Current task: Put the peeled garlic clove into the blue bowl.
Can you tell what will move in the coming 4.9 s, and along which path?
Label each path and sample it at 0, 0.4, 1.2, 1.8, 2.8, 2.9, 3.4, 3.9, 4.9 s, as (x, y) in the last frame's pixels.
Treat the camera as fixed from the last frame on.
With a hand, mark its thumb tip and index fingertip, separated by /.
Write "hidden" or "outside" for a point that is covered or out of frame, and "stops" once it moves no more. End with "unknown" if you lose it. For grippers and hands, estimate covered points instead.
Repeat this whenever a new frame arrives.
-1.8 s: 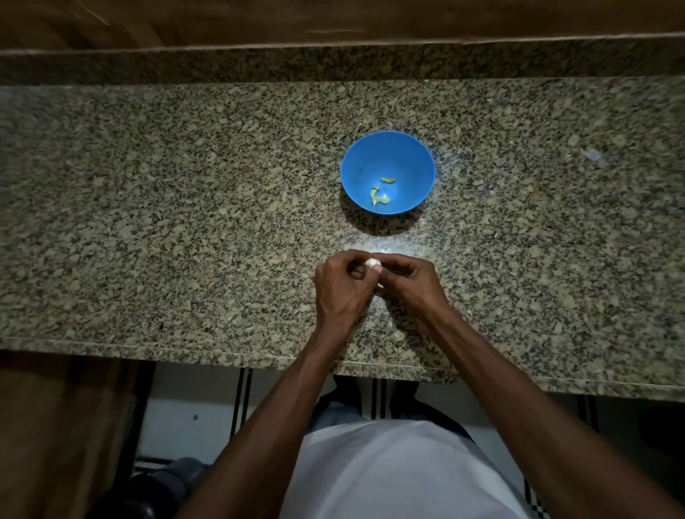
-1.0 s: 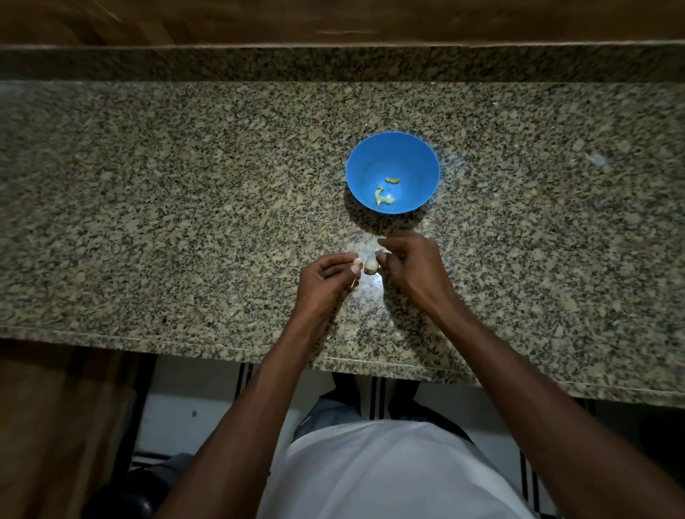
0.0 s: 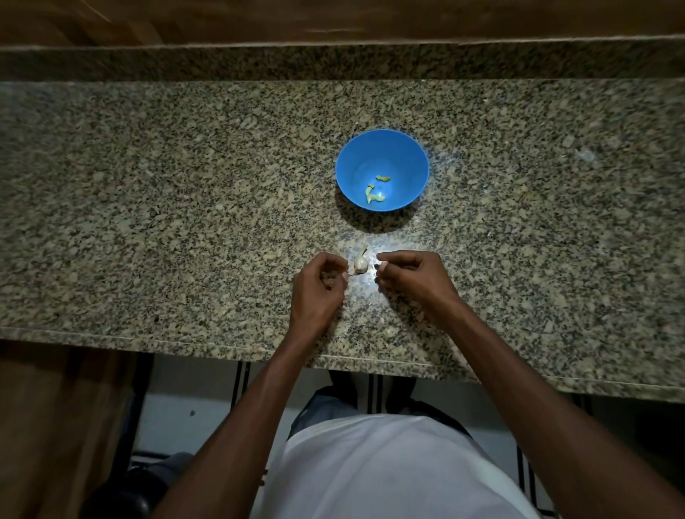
small garlic clove: (379, 266) (376, 276) hidden hidden hidden hidden hidden hidden (368, 276)
left hand: (341, 274)/(343, 265) (336, 284)/(335, 276) (335, 269)/(336, 260) (336, 272)/(338, 263) (338, 276)/(336, 266) (337, 275)/(336, 265) (336, 273)/(338, 264) (332, 267)/(338, 262) (364, 278)/(362, 272)
right hand: (382, 267)/(378, 259) (380, 277)/(380, 272) (379, 279)/(380, 272) (381, 291)/(380, 294) (384, 288)/(378, 297) (390, 287)/(379, 295) (378, 282)/(380, 284) (382, 274)/(378, 280) (371, 277)/(371, 278)

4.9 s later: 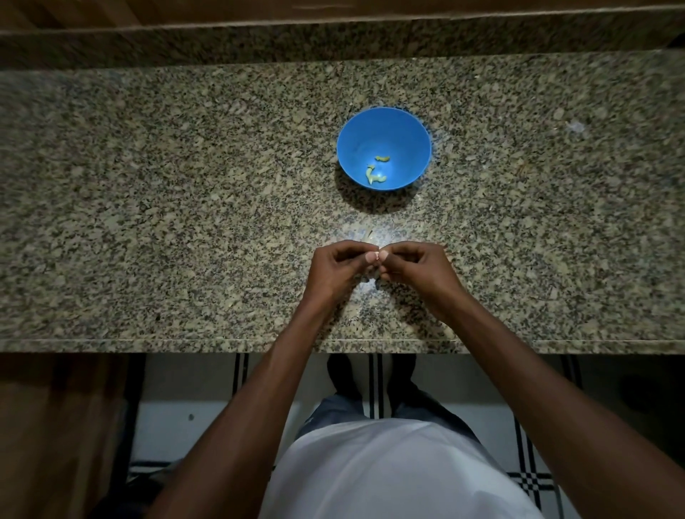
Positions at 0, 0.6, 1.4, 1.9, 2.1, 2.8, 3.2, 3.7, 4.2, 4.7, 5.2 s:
small garlic clove: (378, 256) (378, 257) (381, 263) (379, 259) (380, 258) (376, 257) (379, 256) (376, 263) (368, 257) (359, 258) (374, 261)
left hand: (374, 258)/(372, 253) (376, 261)/(375, 250) (372, 268)/(375, 257) (369, 260)/(374, 253) (373, 254)/(375, 253) (366, 258)/(369, 251) (378, 257)/(373, 254) (374, 268)/(372, 259) (366, 258)/(365, 257) (358, 263)/(355, 256) (372, 262)/(364, 253)

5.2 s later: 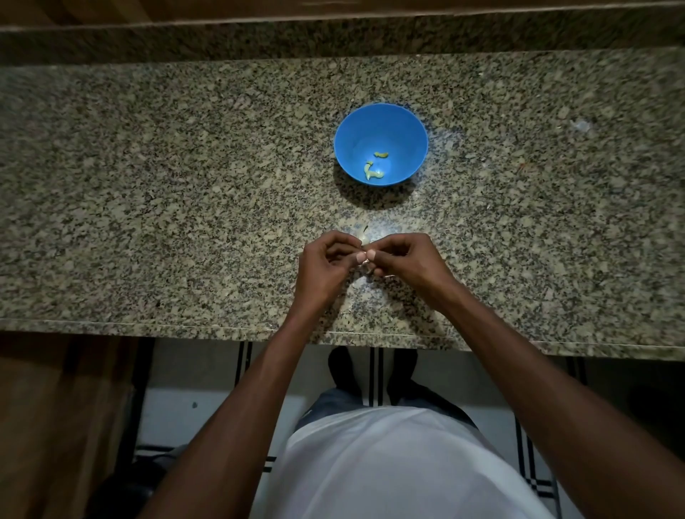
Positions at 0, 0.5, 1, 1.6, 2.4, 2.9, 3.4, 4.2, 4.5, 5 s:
left hand: (364, 256)/(356, 248) (372, 254)/(365, 253) (359, 266)/(368, 263) (355, 257)/(360, 259) (353, 246)/(360, 264) (353, 248)/(361, 259) (358, 260)/(355, 255) (350, 261)/(350, 246) (359, 251)/(359, 249) (362, 248)/(365, 255)
right hand: (368, 254)/(369, 254) (381, 248)/(375, 254) (382, 246)/(373, 251) (385, 254)/(371, 257) (367, 246)/(364, 251) (365, 244)/(363, 250) (361, 251)/(364, 258) (371, 253)/(367, 254) (366, 248)/(364, 259) (372, 243)/(370, 251)

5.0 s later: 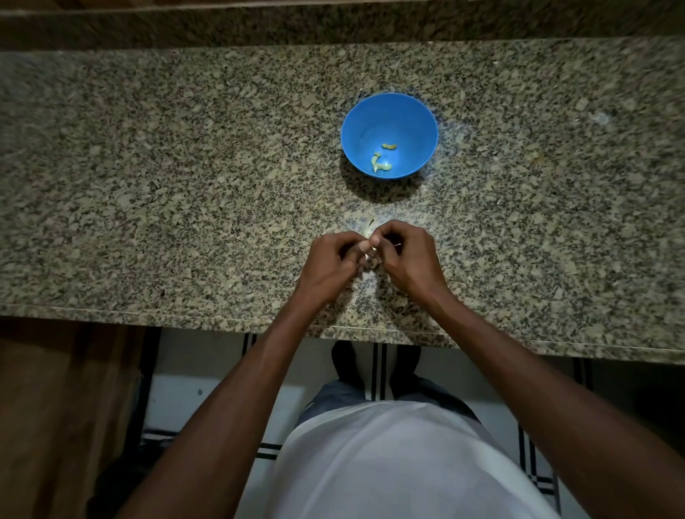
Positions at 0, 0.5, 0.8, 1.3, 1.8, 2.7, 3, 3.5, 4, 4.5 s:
left hand: (367, 242)/(370, 249) (367, 247)/(376, 260) (352, 253)/(366, 263) (360, 252)/(372, 270) (364, 244)/(364, 241) (368, 241)/(364, 246) (365, 244)/(361, 250) (361, 248)/(356, 250) (370, 253)/(367, 244) (371, 259)/(372, 254)
right hand: (377, 237)/(375, 245) (384, 238)/(380, 243) (405, 238)/(390, 243) (372, 248)/(366, 246) (370, 243)/(373, 247) (375, 242)/(372, 243) (371, 247)/(369, 245) (370, 252)/(364, 244) (381, 249)/(381, 247) (377, 252)/(378, 254)

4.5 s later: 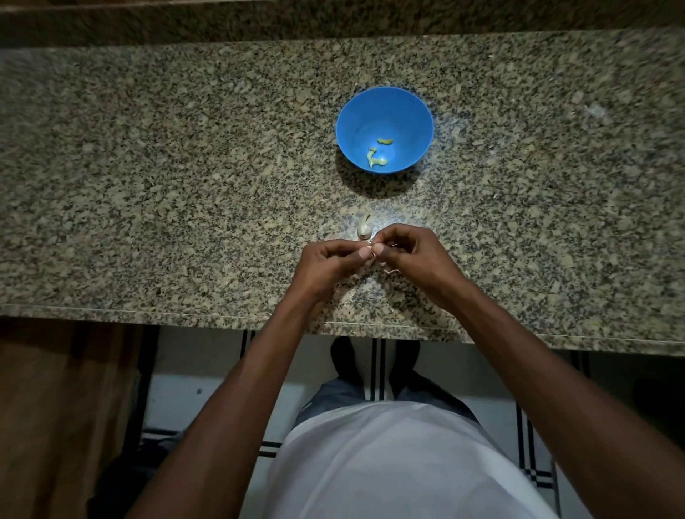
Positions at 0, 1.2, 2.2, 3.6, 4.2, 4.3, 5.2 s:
small garlic clove: (371, 248) (367, 238) (362, 244) (355, 229) (357, 225) (360, 225) (369, 233)
left hand: (368, 254)/(368, 249) (362, 244)/(359, 238) (346, 243)/(353, 242) (348, 234)/(351, 233) (352, 230)/(354, 226) (353, 231)/(356, 227) (368, 236)/(364, 232)
right hand: (373, 247)/(374, 249) (378, 237)/(371, 239) (367, 248)/(366, 252) (373, 247)/(382, 248) (366, 229)/(362, 218) (366, 228)/(363, 219) (373, 233)/(371, 230)

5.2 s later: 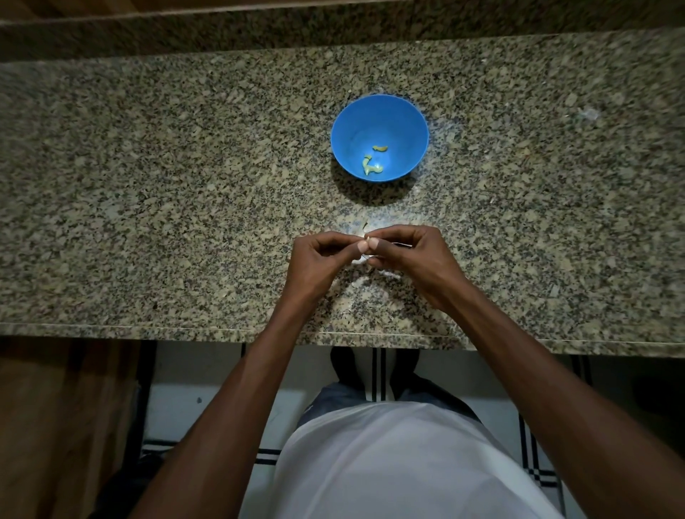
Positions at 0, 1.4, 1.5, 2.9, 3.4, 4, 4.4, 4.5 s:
small garlic clove: (367, 243) (372, 249) (370, 249) (370, 252) (379, 249) (411, 213) (385, 246) hidden
left hand: (366, 246)/(362, 242) (367, 251)/(365, 236) (365, 250)/(366, 241) (364, 247)/(361, 250) (351, 243)/(349, 245) (329, 251)/(337, 243) (336, 258)/(338, 244) (341, 264)/(340, 253)
right hand: (371, 243)/(369, 240) (380, 250)/(374, 248) (378, 251)/(372, 249) (377, 253)/(372, 246) (384, 254)/(380, 243) (417, 215)/(414, 209) (393, 247)/(389, 239) (378, 255)/(380, 251)

